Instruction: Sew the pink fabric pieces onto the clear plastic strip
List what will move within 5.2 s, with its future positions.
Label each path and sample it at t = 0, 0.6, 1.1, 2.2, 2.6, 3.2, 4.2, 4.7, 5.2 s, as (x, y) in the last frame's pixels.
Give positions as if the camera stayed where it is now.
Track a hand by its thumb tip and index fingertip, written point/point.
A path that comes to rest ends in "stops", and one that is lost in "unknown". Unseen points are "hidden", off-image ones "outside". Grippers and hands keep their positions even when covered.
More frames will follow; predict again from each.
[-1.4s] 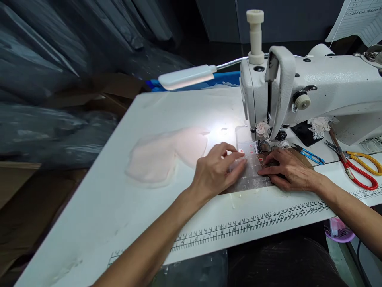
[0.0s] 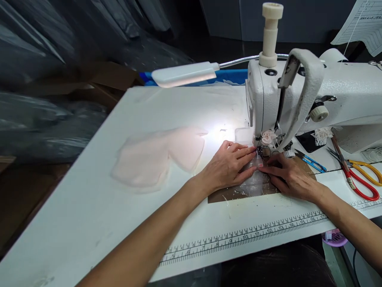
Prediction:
sheer pale pink fabric piece: (254, 174) (255, 171) (255, 166) (254, 161) (256, 159) (256, 163) (255, 158) stops
left hand: (255, 166)/(258, 156) (256, 166)/(258, 156) (257, 172)/(259, 171) (252, 149)/(250, 146) (252, 167)/(254, 166) (255, 171)/(254, 175) (259, 177)/(259, 178) (258, 176)/(258, 179) (256, 187)/(259, 184)
right hand: (269, 175)/(257, 169) (271, 174)/(257, 170) (271, 174)/(257, 170) (273, 171)/(259, 165) (278, 163)/(266, 160) (263, 188)/(259, 172) (270, 165)/(259, 162) (270, 166)/(259, 163) (269, 170)/(258, 166)

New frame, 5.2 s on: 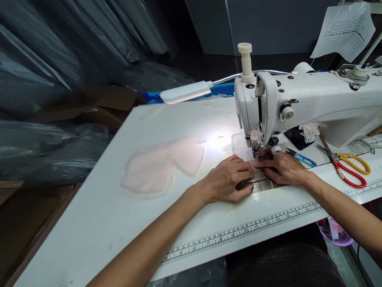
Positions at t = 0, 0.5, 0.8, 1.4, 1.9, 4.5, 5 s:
sheer pale pink fabric piece: (247, 158) (245, 152) (242, 149) (239, 145) (237, 142) (231, 142) (233, 148)
left hand: (252, 183)/(254, 182) (250, 182)/(253, 176) (251, 180)/(254, 172) (250, 176)/(255, 161) (250, 173)/(251, 158) (224, 140)/(213, 147) (235, 158)/(230, 142)
right hand: (264, 168)/(253, 166) (262, 167)/(253, 161) (261, 167)/(253, 160) (261, 167)/(252, 160) (269, 150)/(267, 157) unknown

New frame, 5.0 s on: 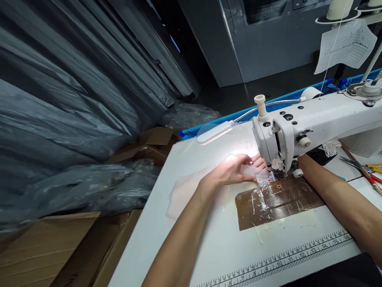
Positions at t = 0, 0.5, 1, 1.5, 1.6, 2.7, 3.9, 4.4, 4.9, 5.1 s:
sheer pale pink fabric piece: (255, 170) (265, 172) (263, 174) (262, 179) (262, 179) (261, 175) (261, 177) (262, 180) (261, 187) (260, 188)
blue thread snips: (328, 174) (328, 174) (328, 174) (321, 170) (323, 171) (276, 177) (274, 178) (282, 175) (281, 176) (278, 175)
left hand: (258, 180)/(252, 165) (272, 181)/(268, 174) (270, 177)/(264, 169) (270, 182)/(268, 170) (271, 182)/(269, 170) (271, 180)/(266, 163) (271, 182)/(266, 162) stops

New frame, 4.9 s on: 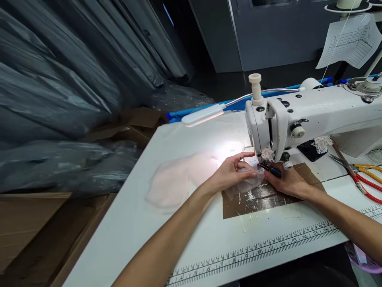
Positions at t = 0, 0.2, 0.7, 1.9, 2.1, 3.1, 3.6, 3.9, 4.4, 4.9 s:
sheer pale pink fabric piece: (249, 179) (248, 179) (248, 177) (250, 173) (250, 173) (233, 175) (232, 173) (234, 175) (237, 179) (238, 177)
blue thread snips: (270, 169) (267, 169) (266, 171) (263, 173) (264, 171) (270, 176) (263, 170) (259, 166) stops
left hand: (258, 176)/(256, 156) (259, 176)/(256, 155) (260, 174)/(255, 153) (259, 175)/(255, 153) (261, 175)/(256, 153) (237, 168)/(237, 151) (239, 164)/(237, 149) (241, 170)/(241, 152) (250, 171)/(249, 153) (249, 165)/(245, 150)

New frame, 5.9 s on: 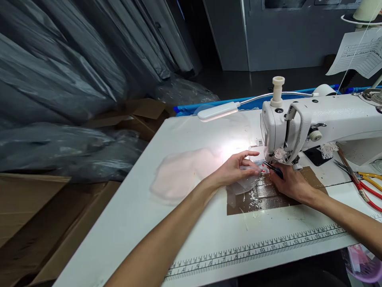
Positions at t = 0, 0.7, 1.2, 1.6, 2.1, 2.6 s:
sheer pale pink fabric piece: (248, 178) (249, 179) (248, 178) (248, 177) (241, 161) hidden
blue thread snips: (275, 169) (277, 172) (276, 170) (275, 170) (275, 175) (281, 185)
left hand: (261, 174)/(260, 156) (266, 173)/(264, 152) (260, 171)/(259, 153) (260, 170)/(258, 155) (248, 158)/(248, 148) unknown
right hand: (270, 172)/(268, 169) (267, 173)/(266, 169) (268, 172)/(266, 173) (267, 172)/(267, 174) (268, 177)/(266, 174) (281, 188)/(269, 176)

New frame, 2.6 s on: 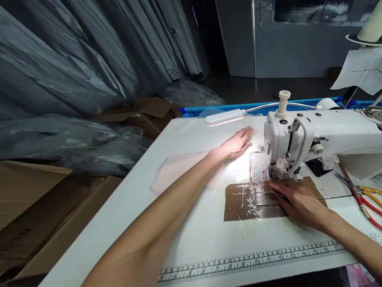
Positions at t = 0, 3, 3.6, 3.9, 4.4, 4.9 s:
blue thread snips: (280, 194) (345, 200) stops
sheer pale pink fabric piece: hidden (206, 173) (275, 244) (275, 198) stops
right hand: (280, 197)/(269, 184) (285, 226)/(277, 219) (280, 246)/(273, 261) (290, 186)/(286, 189) (293, 193)/(297, 193) (292, 191)/(294, 182)

